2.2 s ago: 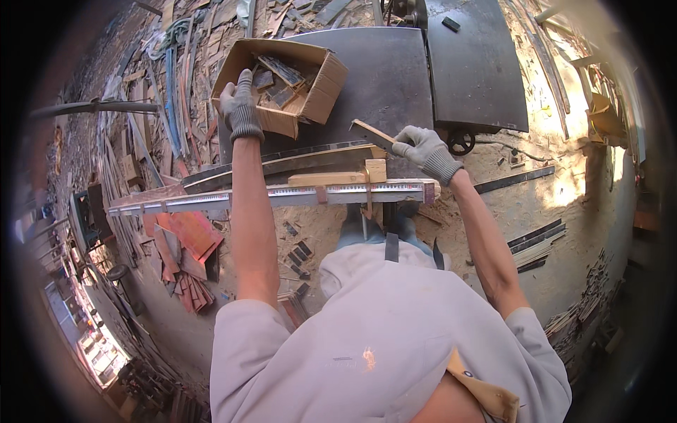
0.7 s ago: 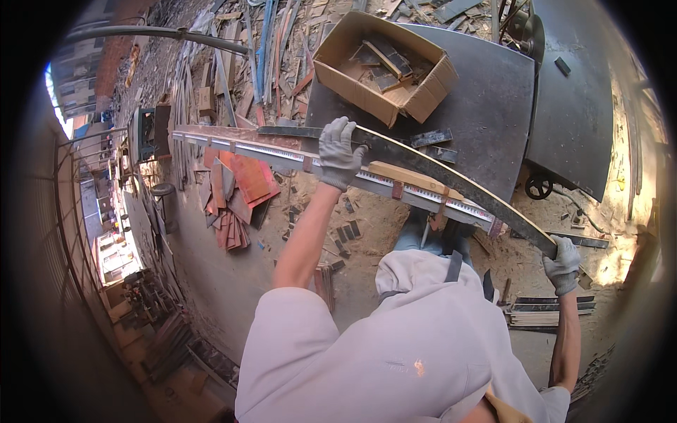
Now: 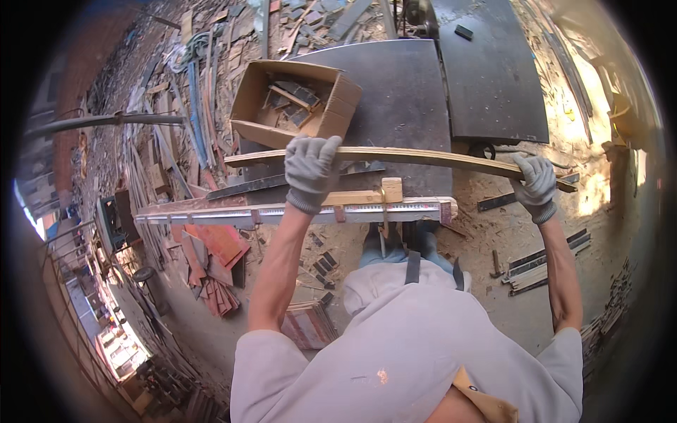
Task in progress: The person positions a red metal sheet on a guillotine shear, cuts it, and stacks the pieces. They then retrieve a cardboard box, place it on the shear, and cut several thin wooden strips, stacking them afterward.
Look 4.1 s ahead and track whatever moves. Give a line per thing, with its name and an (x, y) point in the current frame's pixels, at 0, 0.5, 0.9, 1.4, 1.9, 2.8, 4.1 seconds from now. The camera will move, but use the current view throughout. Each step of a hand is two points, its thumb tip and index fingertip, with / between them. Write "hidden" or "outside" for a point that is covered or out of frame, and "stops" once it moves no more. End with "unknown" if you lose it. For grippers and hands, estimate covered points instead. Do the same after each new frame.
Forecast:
long black-faced plywood strip: (413, 157) (483, 170) (500, 178) (508, 173) (535, 117) (520, 227) (508, 158)
thin black-faced plywood strip: (277, 180) (277, 180) (277, 180) (300, 176) (185, 104) (518, 214) (503, 156)
left hand: (333, 157)/(339, 140) (473, 170)/(471, 164) (473, 199)/(480, 189) (361, 178)/(363, 159) unknown
right hand: (513, 171)/(515, 152) (512, 188)/(517, 163) (522, 209)/(530, 192) (514, 223)/(524, 211) (509, 217)/(521, 188) (506, 257)/(514, 240) (511, 160)/(510, 158)

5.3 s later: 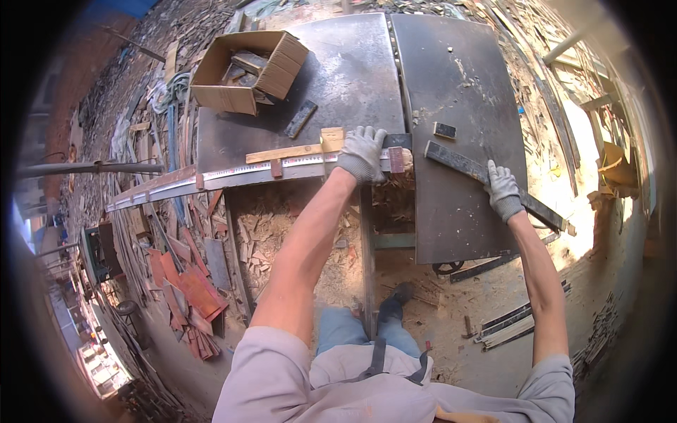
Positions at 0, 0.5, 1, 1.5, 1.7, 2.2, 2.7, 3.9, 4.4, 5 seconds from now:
long black-faced plywood strip: (499, 185) (481, 317) (476, 339) (469, 325) (462, 307) (463, 294) (464, 223) (482, 295) (457, 304) (438, 285)
thin black-faced plywood strip: (487, 178) (481, 309) (478, 331) (462, 320) (452, 308) (454, 294) (452, 223) (477, 290) (448, 302) (426, 286)
sliding saw table with ruler fence: (312, 90) (302, 204) (316, 256) (316, 256) (316, 256) (316, 256) (336, 159) (328, 163) (347, 276) (347, 276)
short cut plywood blocks: (394, 141) (385, 272) (386, 329) (231, 260) (240, 273) hidden hidden hidden hidden hidden
short cut plywood blocks: hidden hidden hidden hidden hidden hidden hidden (399, 237) (250, 281) (298, 135)
left hand: (381, 172)/(381, 136) (390, 305)/(380, 255) (392, 335)/(387, 316) (247, 247)/(242, 247) (341, 307)/(301, 283) (384, 318)/(394, 286) (387, 252)/(393, 214) (402, 242)/(391, 218) (271, 230)/(239, 226) (384, 305)/(387, 274)
right hand: (488, 190)/(493, 163) (475, 324)/(489, 306) (469, 337)/(483, 321) (465, 326)/(470, 309) (452, 311)/(451, 298) (429, 292)/(426, 276) (476, 225)/(465, 200) (476, 303)/(490, 278) (454, 307)/(450, 285) (425, 283)/(417, 265)

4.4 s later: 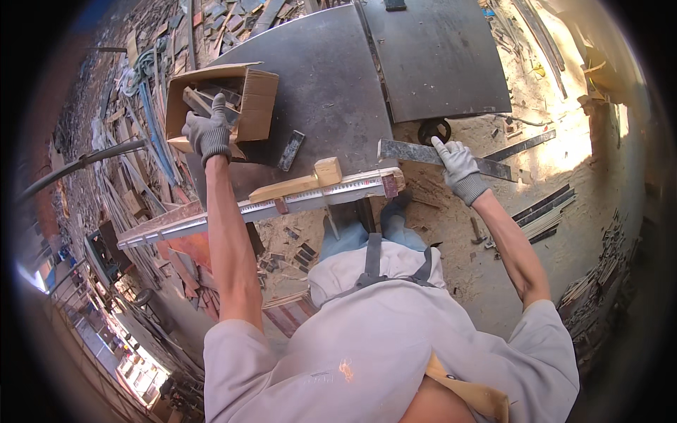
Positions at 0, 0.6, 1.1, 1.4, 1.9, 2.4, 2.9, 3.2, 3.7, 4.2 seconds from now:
long black-faced plywood strip: (450, 158) (423, 138) (406, 58) (396, 37) (446, 49) (476, 128) (452, 152) (420, 140) (448, 151) (438, 133)
thin black-faced plywood strip: (439, 157) (409, 140) (393, 61) (384, 39) (432, 48) (456, 116) (434, 151) (397, 153) (385, 155) (392, 142)
sliding saw table with ruler fence: (296, 100) (296, 100) (290, 7) outside outside (305, 48) (301, 99) stops
short cut plywood blocks: (203, 104) outside outside outside outside outside hidden hidden hidden hidden
short cut plywood blocks: hidden hidden hidden hidden (339, 26) (363, 97) (259, 90) (206, 114) stops
left hand: (232, 90)/(204, 102) (369, 169)/(364, 132) (353, 93)/(347, 60) (342, 64)/(337, 35) (340, 42)/(330, 12) (368, 97)/(358, 96) (262, 107)/(252, 92) (326, 143)/(326, 119) (352, 170)/(355, 162) (385, 176)/(374, 137)
right hand: (447, 163)/(435, 134) (408, 139)/(394, 120) (426, 62)/(418, 54) (422, 42)/(408, 29) (425, 45)/(425, 42) (455, 123)/(457, 112) (437, 163)/(439, 143) (406, 156)/(394, 144) (436, 151)/(440, 143) (422, 132)/(431, 125)

